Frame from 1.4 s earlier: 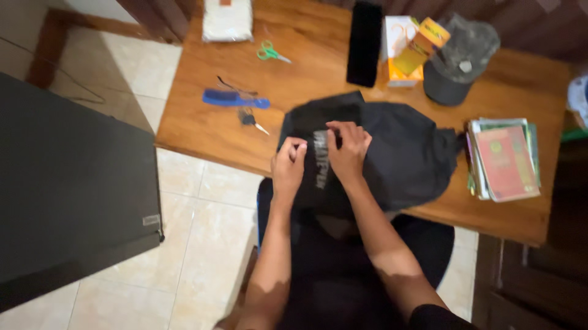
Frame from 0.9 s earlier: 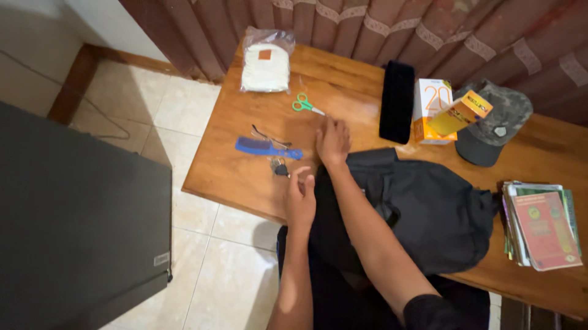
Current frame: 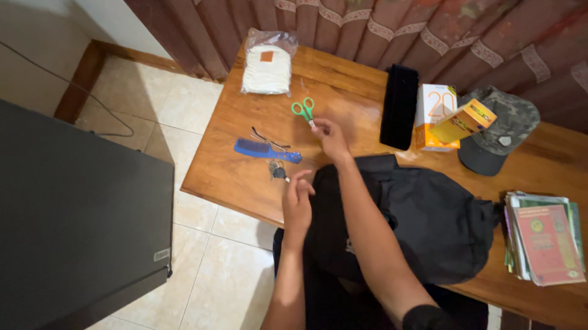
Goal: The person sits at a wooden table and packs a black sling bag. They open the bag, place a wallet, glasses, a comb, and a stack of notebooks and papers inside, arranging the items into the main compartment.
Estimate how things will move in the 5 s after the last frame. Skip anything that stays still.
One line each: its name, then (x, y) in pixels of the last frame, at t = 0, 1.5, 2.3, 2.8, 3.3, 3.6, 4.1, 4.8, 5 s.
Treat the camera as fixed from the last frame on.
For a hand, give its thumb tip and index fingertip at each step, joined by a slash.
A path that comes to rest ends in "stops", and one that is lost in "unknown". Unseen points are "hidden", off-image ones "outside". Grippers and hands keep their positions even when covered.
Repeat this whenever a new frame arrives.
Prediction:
black sling bag: (406, 220) (431, 213) (442, 238) (442, 238) (442, 238) (415, 223) (412, 211) (422, 241) (422, 241)
bunch of keys: (278, 171) (278, 171) (278, 171) (302, 179) (370, 221) (423, 213) hidden hidden hidden
left hand: (305, 178)/(312, 173) (383, 228)/(368, 197) (315, 220)/(303, 205) (312, 217)/(301, 200) (346, 214)/(338, 201) (386, 216)/(363, 205) (363, 208)/(347, 220) (317, 216)/(320, 204) (295, 215)/(282, 201)
right hand: (312, 128)/(313, 122) (376, 232)/(376, 228) (316, 202)/(313, 181) (305, 186)/(302, 170) (373, 219)/(375, 208) (416, 209)/(419, 202) (366, 225)/(361, 218) (337, 209)/(337, 200) (302, 184)/(305, 171)

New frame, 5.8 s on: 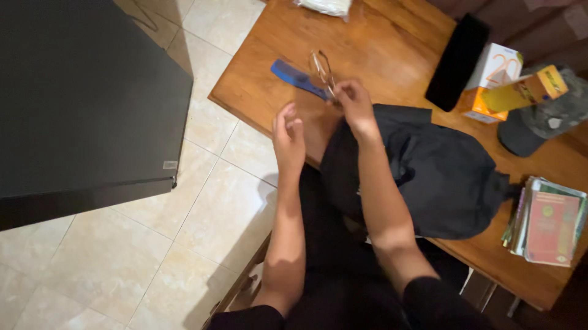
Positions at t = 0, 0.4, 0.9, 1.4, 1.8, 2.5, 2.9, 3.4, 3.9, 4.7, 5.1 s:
black sling bag: (418, 174) (418, 174) (418, 174) (418, 174) (424, 162) (437, 156) (433, 167) (433, 167) (433, 167) (455, 166) (437, 161)
thin-framed glasses: (324, 75) (449, 180) outside (587, 244) (479, 177) hidden hidden hidden hidden hidden hidden
blue comb: (300, 80) (300, 80) (300, 80) (300, 80) (300, 80) (300, 80) (300, 80) (305, 80) (367, 111) (406, 167) (391, 166)
left hand: (298, 117)/(293, 101) (368, 114)/(368, 111) (425, 154)/(431, 135) (408, 145)/(418, 134) (392, 149)/(379, 130) (388, 155)/(383, 142) (328, 124)/(319, 107) (305, 115)/(299, 100) (352, 121)/(339, 89) (383, 140)/(383, 126) (376, 140)/(380, 124)
right hand: (336, 88)/(336, 89) (402, 147)/(393, 144) (499, 174)/(488, 164) (465, 172)/(464, 167) (438, 161)/(435, 161) (388, 149)/(391, 148) (331, 114)/(338, 98) (322, 105)/(330, 89) (350, 157)/(360, 145) (384, 160)/(389, 147) (373, 152)/(375, 146)

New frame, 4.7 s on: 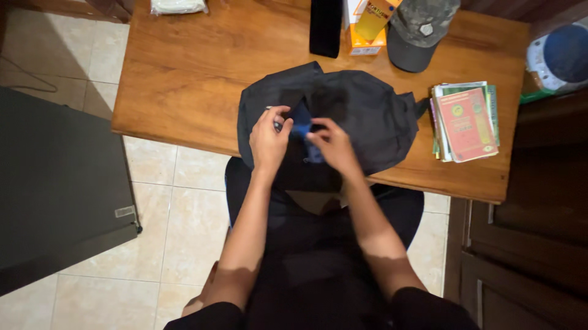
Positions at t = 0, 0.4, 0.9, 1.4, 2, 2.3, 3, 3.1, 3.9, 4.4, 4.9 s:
black sling bag: (329, 119) (321, 120) (306, 116) (309, 112) (301, 115) (304, 117) (313, 130) (313, 131) (251, 115) (269, 104) (281, 120)
left hand: (290, 120)/(285, 109) (281, 123)/(276, 109) (284, 125)/(281, 109) (297, 136)/(290, 128) (305, 138)/(297, 139) (311, 154)/(301, 156) (311, 143)/(305, 142) (305, 142)/(299, 144) (225, 98)/(213, 94) (283, 115)/(278, 110) (282, 116)/(279, 117)
right hand: (311, 137)/(312, 124) (299, 133)/(300, 127) (286, 140)/(280, 136) (301, 159)/(297, 147) (299, 124)/(306, 121) (304, 87)/(314, 87) (300, 86)/(310, 85) (301, 84)/(308, 82) (307, 144)/(304, 128) (311, 93)/(313, 87) (287, 140)/(292, 133)

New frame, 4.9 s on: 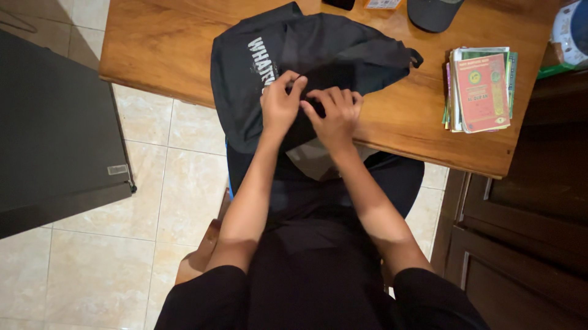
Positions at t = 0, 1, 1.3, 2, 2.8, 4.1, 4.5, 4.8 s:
black sling bag: (308, 72) (305, 88) (303, 99) (308, 99) (297, 109) (291, 121) (305, 120) (302, 127)
left hand: (303, 76)/(299, 79) (327, 130)/(323, 121) (313, 147)/(310, 137) (338, 147)/(334, 138) (348, 159)/(344, 152) (348, 137)/(343, 131) (337, 155)/(335, 146) (336, 164)/(332, 155)
right hand: (304, 102)/(311, 96) (339, 117)/(344, 116) (363, 111)/(369, 111) (386, 106)/(390, 108) (383, 112)/(388, 114) (357, 110)/(363, 109) (354, 93)/(361, 91) (343, 76)/(350, 74)

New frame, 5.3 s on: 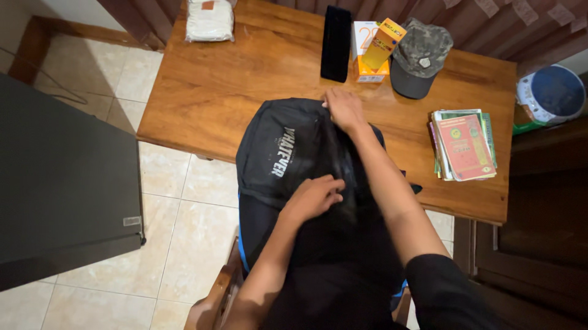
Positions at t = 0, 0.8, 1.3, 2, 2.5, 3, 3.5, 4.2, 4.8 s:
black sling bag: (314, 160) (324, 157) (333, 152) (325, 141) (354, 144) (374, 146) (374, 146) (374, 146) (367, 148)
pink booklet: (466, 146) (466, 146) (466, 146) (466, 146) (466, 146) (466, 146) (480, 147) (424, 149) (350, 135)
left hand: (340, 197)/(337, 190) (290, 131)/(266, 117) (286, 149)/(282, 143) (265, 118)/(262, 117) (318, 125)/(313, 114) (451, 185)/(450, 181) (469, 185)/(475, 171) (393, 167)/(385, 142) (327, 165)/(343, 125)
right hand: (326, 102)/(328, 100) (351, 180)/(371, 155) (392, 153)/(394, 149) (330, 169)/(325, 152) (353, 178)/(356, 157) (448, 176)/(455, 167) (473, 173)/(488, 179) (434, 167)/(437, 157) (356, 154)/(368, 136)

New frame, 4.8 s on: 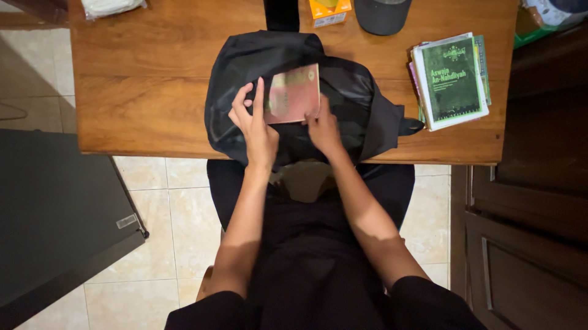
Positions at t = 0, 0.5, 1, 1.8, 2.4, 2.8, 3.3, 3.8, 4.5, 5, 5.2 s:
black sling bag: (299, 105) (319, 106) (319, 106) (319, 106) (318, 98) (288, 106) (333, 117) stops
pink booklet: (290, 93) (315, 95) (315, 95) (315, 95) (315, 95) (315, 95) (315, 95) (315, 95) (315, 95) hidden hidden
dark green booklet: (452, 79) (452, 79) (462, 89) (413, 100) (332, 99) (286, 99) (337, 108) stops
white paper booklet: (459, 119) (459, 119) (459, 119) (459, 119) (459, 119) (459, 119) (459, 119) (437, 88) (368, 119) (358, 116) (356, 115)
left hand: (261, 128)/(263, 82) (340, 127)/(348, 109) (429, 157)/(445, 136) (371, 109)/(366, 95) (273, 103)/(264, 77) (236, 108)/(223, 83) (347, 127)/(341, 99) (423, 150)/(432, 126) (341, 121)/(311, 108) (336, 122)/(325, 110) (300, 113)/(285, 90)
right hand: (306, 114)/(317, 93) (359, 110)/(363, 100) (450, 120)/(471, 131) (416, 129)/(417, 124) (354, 112)/(362, 102) (315, 108)/(325, 103) (362, 114)/(367, 104) (433, 116)/(464, 123) (397, 145)/(399, 137) (386, 134)/(395, 123) (384, 131)/(394, 119)

